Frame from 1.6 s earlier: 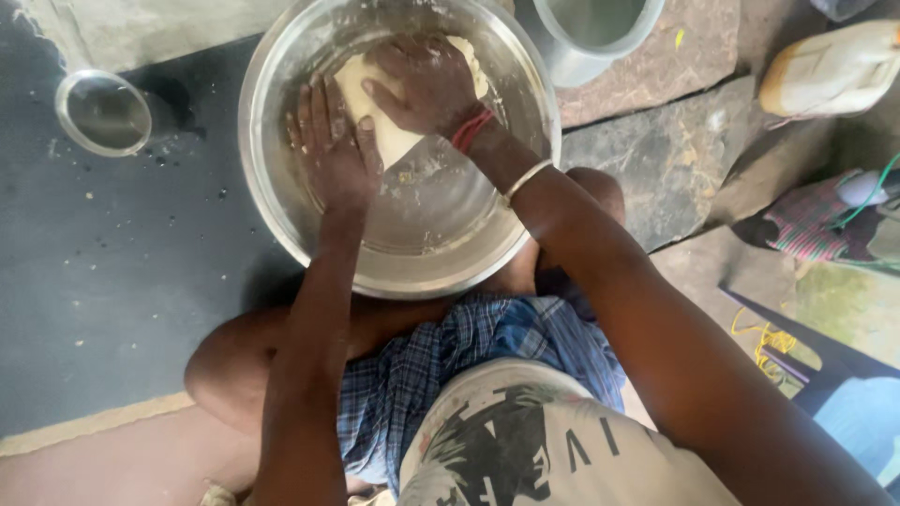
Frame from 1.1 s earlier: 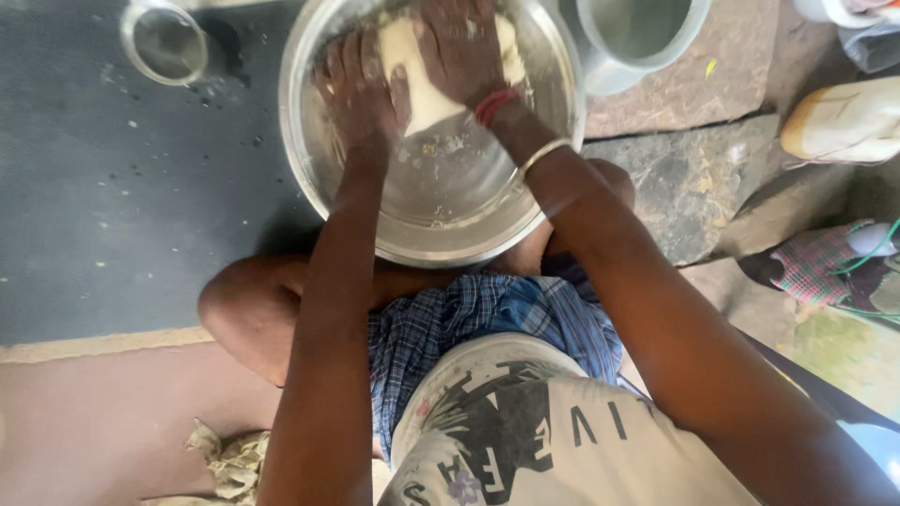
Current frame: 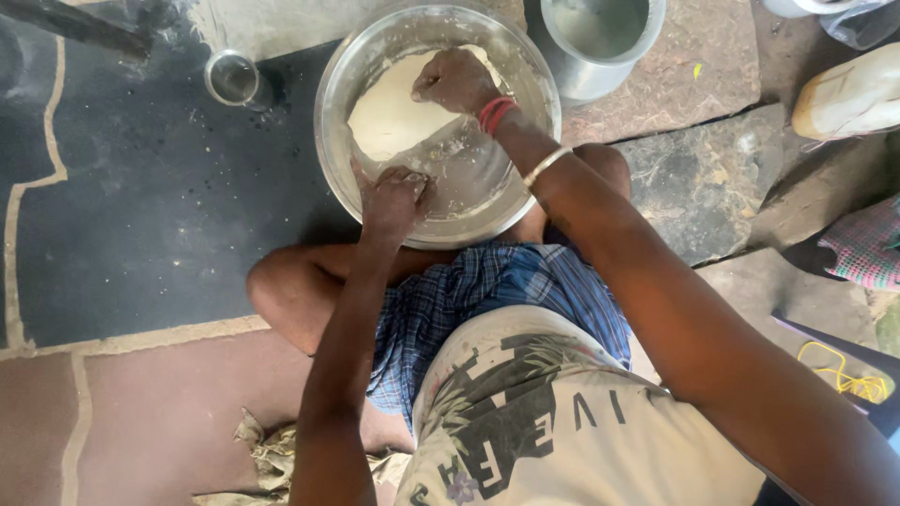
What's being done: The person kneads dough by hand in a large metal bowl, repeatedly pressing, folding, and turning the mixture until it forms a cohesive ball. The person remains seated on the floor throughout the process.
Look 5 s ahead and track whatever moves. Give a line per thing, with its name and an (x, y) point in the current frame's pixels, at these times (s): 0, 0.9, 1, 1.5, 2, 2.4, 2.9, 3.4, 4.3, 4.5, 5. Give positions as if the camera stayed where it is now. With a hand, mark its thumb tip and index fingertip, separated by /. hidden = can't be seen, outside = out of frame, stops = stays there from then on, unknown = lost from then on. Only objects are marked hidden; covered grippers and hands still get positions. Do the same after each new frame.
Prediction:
left hand: (426, 190)/(418, 192) (445, 187)/(417, 140) (393, 171)/(424, 140) (407, 159)/(427, 158) (440, 171)/(430, 160) (451, 157)/(444, 155) (388, 111)/(378, 94) (409, 127)/(399, 124) (381, 152)/(377, 146) (382, 156)/(379, 151) (383, 159)/(376, 157)
right hand: (410, 98)/(415, 90) (452, 127)/(425, 148) (466, 116)/(421, 138) (415, 199)/(414, 144) (431, 190)/(419, 154) (435, 188)/(420, 164) (455, 178)/(452, 169) (440, 192)/(432, 179) (470, 175)/(469, 167) (455, 190)/(455, 181) (444, 180)/(445, 180)

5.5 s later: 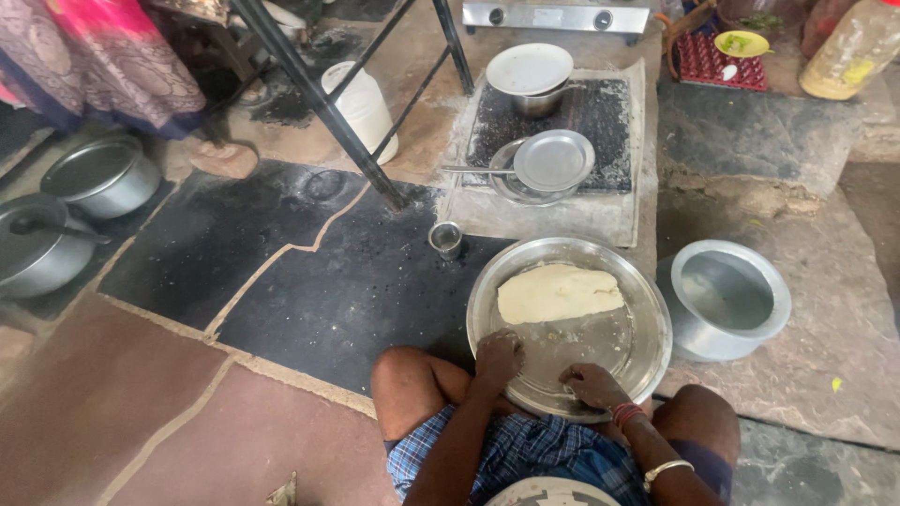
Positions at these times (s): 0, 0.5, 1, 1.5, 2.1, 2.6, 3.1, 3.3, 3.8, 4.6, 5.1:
right hand: (562, 376)/(558, 376) (569, 336)/(563, 340) (559, 354)/(560, 349) (567, 366)/(568, 359) (564, 362)/(562, 356) (565, 361)/(564, 356) (564, 365)/(564, 358) (564, 367)/(564, 360) (571, 375)/(572, 368) (575, 385)/(574, 378) (569, 374)/(569, 366)

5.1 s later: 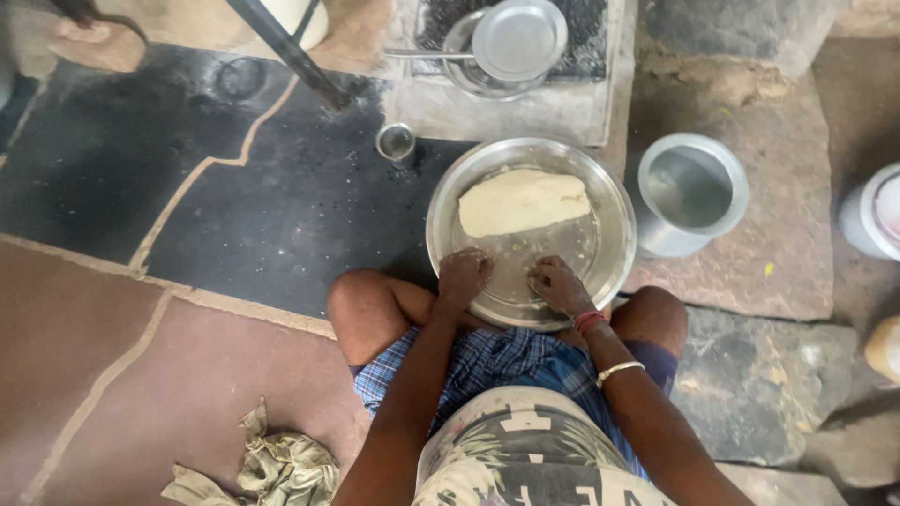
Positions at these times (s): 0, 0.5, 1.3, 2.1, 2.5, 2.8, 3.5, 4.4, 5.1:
left hand: (493, 259)/(485, 260) (490, 257)/(483, 256) (485, 250)/(485, 240) (482, 242)/(487, 230) (321, 154)/(306, 143) (175, 141)/(165, 132) (136, 186)/(133, 175) (293, 207)/(290, 200) (288, 222)/(289, 217)

